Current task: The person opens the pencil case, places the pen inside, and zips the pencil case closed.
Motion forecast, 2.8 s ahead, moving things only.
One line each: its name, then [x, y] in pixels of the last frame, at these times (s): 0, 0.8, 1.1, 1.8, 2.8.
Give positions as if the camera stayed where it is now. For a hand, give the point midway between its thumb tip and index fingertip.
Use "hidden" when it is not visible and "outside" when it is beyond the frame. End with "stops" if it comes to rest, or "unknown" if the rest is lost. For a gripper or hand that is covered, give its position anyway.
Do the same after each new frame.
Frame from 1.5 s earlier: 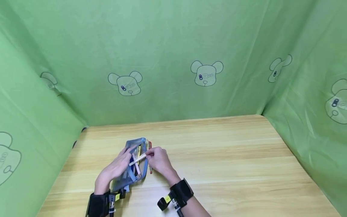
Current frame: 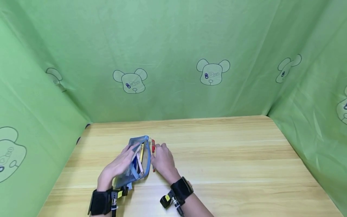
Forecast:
red-capped pen: [153, 154] [161, 149] [160, 150] [152, 152] [147, 153]
right hand: [155, 152] [162, 156] [161, 152] [151, 154] [147, 156]

